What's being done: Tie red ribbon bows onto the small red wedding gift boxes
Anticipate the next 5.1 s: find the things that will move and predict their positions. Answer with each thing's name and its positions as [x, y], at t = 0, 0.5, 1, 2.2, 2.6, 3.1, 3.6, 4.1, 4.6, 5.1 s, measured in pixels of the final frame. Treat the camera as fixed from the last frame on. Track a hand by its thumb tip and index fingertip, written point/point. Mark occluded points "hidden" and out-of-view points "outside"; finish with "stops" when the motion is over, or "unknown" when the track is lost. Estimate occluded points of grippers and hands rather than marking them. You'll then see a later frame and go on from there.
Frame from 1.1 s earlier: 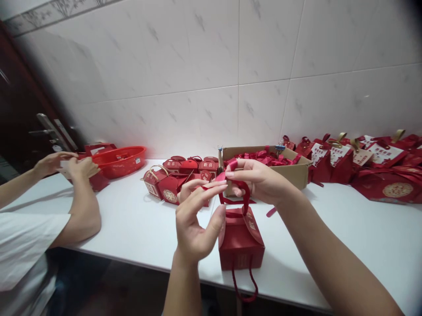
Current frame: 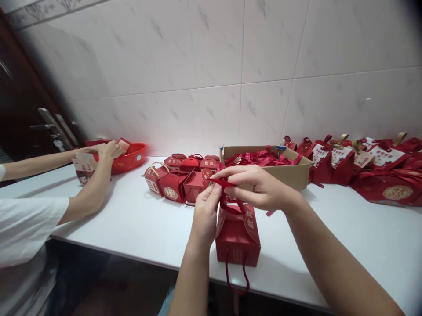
red gift box with cord handle: [238, 237] [236, 237] [233, 230] [233, 222] [235, 223] [234, 223] [235, 224] [248, 227] stops
red satin ribbon: [226, 187] [223, 187] [230, 203] [236, 203] [243, 205] [242, 203] [239, 195] [247, 195] [247, 197] [244, 199]
left hand: [223, 183]/[229, 185] [216, 183]/[213, 181] [203, 179]/[198, 185] [205, 188]/[186, 170] [230, 205]/[234, 198] [232, 209]/[236, 200] [234, 209]/[235, 201] [251, 206]/[248, 196] [244, 193]/[244, 194] [232, 199]/[225, 214]
right hand: [228, 192]/[232, 205] [238, 182]/[228, 192] [265, 205]/[282, 212] [249, 204]/[245, 198] [256, 212]/[254, 211] [257, 208]/[260, 207] [240, 196]/[237, 197] [249, 197]/[243, 195] stops

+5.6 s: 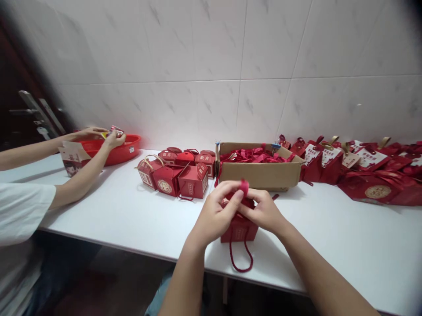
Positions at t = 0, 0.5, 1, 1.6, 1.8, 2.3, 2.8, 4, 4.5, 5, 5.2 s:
red satin ribbon: [243, 190] [237, 192] [234, 195] [235, 194] [235, 193] [239, 195] [240, 200] [238, 201] [234, 202] [235, 200] [236, 199]
left hand: [240, 191]/[244, 187] [232, 195]/[231, 196] [229, 196]/[236, 193] [230, 194]/[232, 184] [231, 191]/[226, 183] [234, 199]/[238, 196] [231, 199]/[237, 196] [222, 200]/[227, 200] [221, 203]/[226, 204] [224, 200]/[232, 197] [222, 199]/[230, 198]
right hand: [235, 202]/[234, 206] [238, 191]/[245, 188] [238, 193]/[234, 192] [236, 194]/[238, 204] [236, 192]/[233, 199] [243, 194]/[238, 196] [250, 188]/[248, 186] [243, 188]/[243, 191] [246, 188]/[249, 194] [233, 222]/[227, 210] [239, 217]/[237, 216]

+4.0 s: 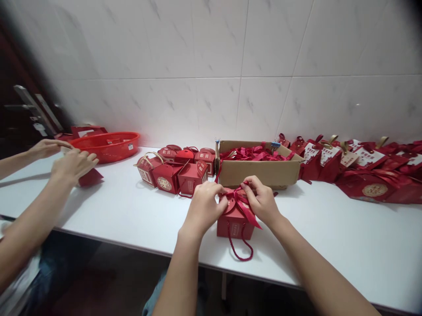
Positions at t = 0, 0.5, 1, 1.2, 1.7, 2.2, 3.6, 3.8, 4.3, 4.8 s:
red gift box with cord handle: [235, 219] [236, 216] [235, 217] [236, 217] [236, 215] [234, 223] [238, 225] [238, 226] stops
red satin ribbon: [237, 197] [234, 199] [235, 197] [236, 196] [239, 195] [237, 204] [238, 210] [236, 211] [235, 208] [241, 209]
left hand: [222, 197]/[227, 197] [221, 200]/[225, 201] [224, 197]/[232, 194] [222, 196]/[230, 195] [222, 195]/[228, 195] [226, 196]/[227, 197] [229, 192]/[226, 185] [232, 194]/[225, 185] [233, 190]/[229, 191] [244, 204]/[240, 209]
right hand: [243, 185]/[243, 188] [246, 185]/[249, 191] [233, 219]/[227, 207] [239, 213]/[237, 213] [258, 182]/[248, 194] [241, 190]/[237, 194] [248, 203]/[236, 205] [250, 206]/[234, 207] [251, 211]/[237, 204] [251, 194]/[251, 191]

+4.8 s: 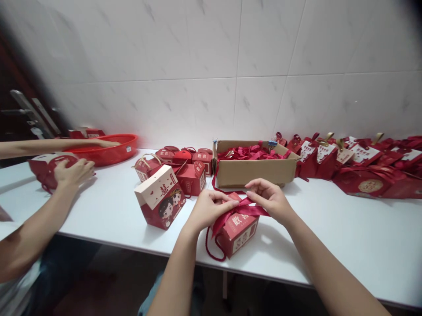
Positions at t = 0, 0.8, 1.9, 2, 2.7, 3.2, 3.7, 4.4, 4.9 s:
red gift box with cord handle: [235, 227] [237, 223] [237, 228] [237, 227] [235, 229] [239, 230] [245, 220] [339, 186] [333, 182]
red satin ribbon: [237, 208] [238, 205] [234, 211] [233, 211] [234, 209] [245, 210] [249, 207] [338, 174] [335, 170]
left hand: [240, 203]/[236, 208] [231, 207]/[233, 198] [234, 194]/[235, 191] [234, 194]/[235, 190] [234, 195]/[222, 189] [236, 203]/[233, 187] [236, 193]/[234, 187] [162, 180]/[129, 165] [163, 190]/[129, 175]
right hand: [247, 193]/[247, 189] [260, 177]/[254, 182] [235, 203]/[236, 207] [234, 206]/[237, 207] [235, 210]/[238, 214] [248, 217]/[248, 188] [250, 237]/[245, 216] [331, 197]/[332, 192] [333, 201]/[331, 201]

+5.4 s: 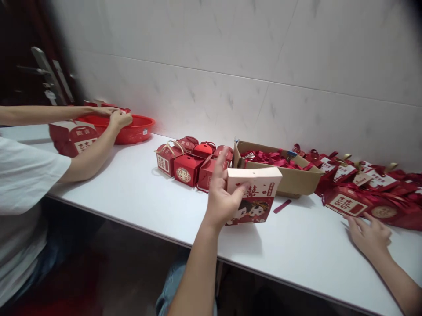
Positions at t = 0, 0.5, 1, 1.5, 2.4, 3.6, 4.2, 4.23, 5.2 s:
gift box with cartoon couple and cream flap: [252, 196] [268, 213] [276, 216] [276, 216] [276, 216] [291, 211] [282, 211] [283, 211] [290, 206]
cardboard box of ribbons: [278, 169] [278, 169] [280, 164] [286, 166] [287, 167] [298, 166] stops
dark red handle strap: hidden hidden hidden hidden hidden [361, 186] [298, 241] [298, 241] [378, 273]
left hand: [249, 182]/[234, 153] [278, 197]/[278, 195] [255, 173]/[250, 166] [263, 192]/[262, 187] [263, 192]/[260, 187] [288, 195]/[274, 175] [280, 193]/[276, 193] [281, 194]/[278, 191] [308, 223]/[326, 224]
right hand: [350, 218]/[343, 220] [321, 197]/[323, 188] [302, 176]/[297, 185] [301, 178]/[301, 165] [301, 180]/[295, 178] [332, 184]/[328, 182] [291, 207]/[293, 206] [291, 207]/[294, 206] [324, 234]/[330, 233]

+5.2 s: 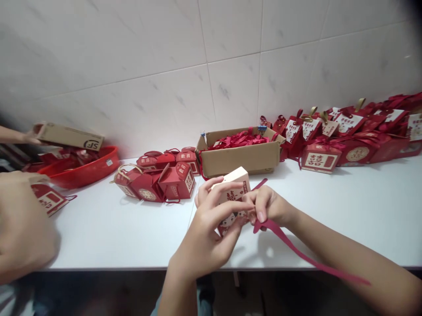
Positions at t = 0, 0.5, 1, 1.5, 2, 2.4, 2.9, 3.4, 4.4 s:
gift box with cartoon couple and cream flap: [233, 200] [231, 196] [229, 201] [231, 203] [238, 208] [237, 205] [240, 206] [241, 200] [241, 201]
dark red handle strap: [305, 256] [292, 253] [299, 201] [260, 227] [245, 229] [249, 222] [257, 236] [226, 189] [225, 208]
left hand: [241, 218]/[255, 214] [242, 209]/[248, 214] [223, 187]/[195, 165] [222, 188]/[220, 186] [230, 193]/[231, 191] [229, 194]/[231, 191] [238, 209]/[237, 201] [226, 195]/[194, 165] [231, 201]/[231, 197]
right hand: [256, 226]/[262, 222] [250, 220]/[255, 217] [260, 183]/[263, 181] [239, 198]/[243, 195] [236, 196]/[237, 193] [239, 193]/[240, 189] [238, 200]/[243, 195] [238, 216]/[241, 219] [238, 215]/[244, 220]

